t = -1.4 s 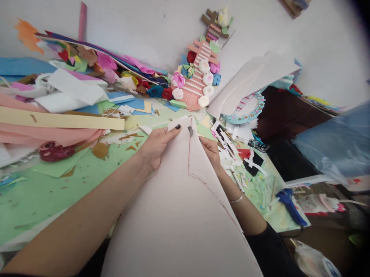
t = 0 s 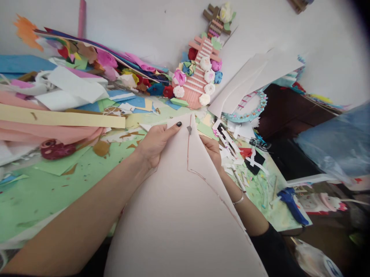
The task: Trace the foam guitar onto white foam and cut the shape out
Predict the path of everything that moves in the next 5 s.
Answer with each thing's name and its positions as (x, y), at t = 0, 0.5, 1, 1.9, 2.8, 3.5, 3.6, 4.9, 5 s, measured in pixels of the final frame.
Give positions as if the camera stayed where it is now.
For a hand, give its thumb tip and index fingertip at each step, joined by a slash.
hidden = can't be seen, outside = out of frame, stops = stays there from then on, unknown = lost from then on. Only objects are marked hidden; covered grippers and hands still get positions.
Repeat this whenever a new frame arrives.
green utility knife: (190, 131) (188, 129) (187, 129) (207, 143) (206, 141) (204, 142) (203, 142) (198, 138) (197, 138)
left hand: (184, 126)/(182, 134) (183, 126)/(180, 134) (181, 125)/(180, 132) (187, 133)/(186, 137) (187, 133)/(186, 137) (185, 132)/(186, 136) (185, 131)/(186, 135) (188, 134)/(189, 137) (188, 134)/(188, 137)
right hand: (196, 137)/(200, 152) (197, 137)/(201, 152) (195, 150)/(194, 151) (204, 136)/(200, 138) (197, 146)/(199, 146) (198, 149)/(192, 131) (198, 150)/(192, 132) (201, 140)/(204, 153) (201, 140)/(205, 153)

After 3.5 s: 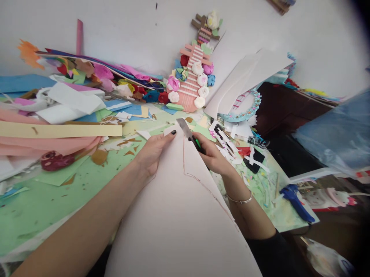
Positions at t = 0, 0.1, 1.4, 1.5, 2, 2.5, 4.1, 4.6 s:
green utility knife: (197, 144) (197, 144) (191, 140) (190, 141) (188, 140) (182, 138) (181, 138) (179, 139)
right hand: (191, 151)/(185, 134) (192, 152)/(185, 135) (194, 142)/(198, 155) (194, 142)/(199, 155) (192, 143)/(198, 155) (191, 147)/(196, 158) (192, 148)/(196, 162) (191, 149)/(195, 164)

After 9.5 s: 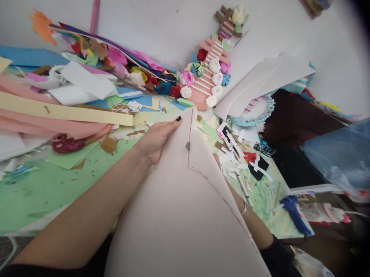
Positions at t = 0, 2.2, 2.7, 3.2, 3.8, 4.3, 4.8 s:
white foam guitar-shaped sheet: (182, 209) (182, 209) (181, 211) (184, 210) (184, 207) (184, 207) (197, 191)
green utility knife: hidden hidden hidden (216, 158) (209, 147) (201, 154) (219, 161)
left hand: (183, 122)/(185, 131) (182, 119)/(184, 128) (182, 119)/(185, 128) (182, 121)/(182, 128) (183, 126)/(183, 126) (186, 125)/(185, 131) (162, 102)/(157, 99)

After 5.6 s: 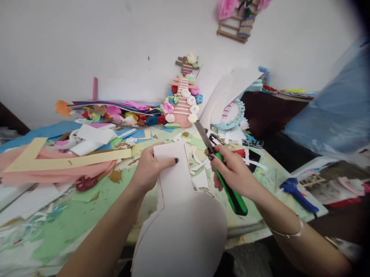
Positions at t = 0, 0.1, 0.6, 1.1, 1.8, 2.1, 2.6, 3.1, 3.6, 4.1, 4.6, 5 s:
white foam guitar-shaped sheet: (180, 219) (181, 229) (183, 246) (184, 240) (184, 238) (184, 239) (184, 243) stops
green utility knife: (220, 165) (217, 175) (214, 199) (209, 195) (207, 191) (208, 192) (207, 195) (208, 194) (205, 196) (205, 198) (205, 202) (205, 208)
left hand: (179, 159)/(170, 154) (181, 167)/(170, 160) (183, 170)/(179, 165) (186, 168)/(183, 163) (187, 168)/(184, 164) (186, 169)/(184, 165) (185, 171)/(183, 166) (186, 172)/(183, 167) (183, 172)/(181, 169) stops
right hand: (211, 156)/(212, 161) (207, 167)/(207, 171) (207, 192)/(209, 200) (204, 191)/(206, 197) (203, 187)/(204, 194) (204, 186)/(205, 192) (204, 191)/(205, 202) (206, 188)/(207, 197) (204, 199)/(203, 209) (207, 204)/(204, 213) (207, 210)/(204, 217) (206, 213)/(204, 220)

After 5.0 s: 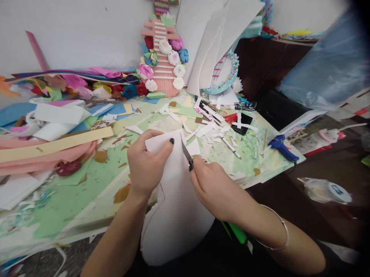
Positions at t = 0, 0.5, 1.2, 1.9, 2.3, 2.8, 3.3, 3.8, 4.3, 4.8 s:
white foam guitar-shaped sheet: (175, 203) (176, 202) (176, 199) (176, 196) (175, 195) (175, 197) (174, 193) (176, 192) stops
green utility knife: (195, 171) (197, 175) (198, 180) (198, 184) (197, 184) (196, 183) (195, 186) (195, 189) stops
right hand: (197, 175)/(196, 181) (198, 181)/(197, 185) (200, 189)/(199, 195) (198, 189)/(198, 193) (199, 189)/(198, 197) (199, 190)/(197, 195) (196, 190)/(196, 196) (198, 196)/(195, 200) (200, 201)/(193, 199) (198, 201)/(194, 202)

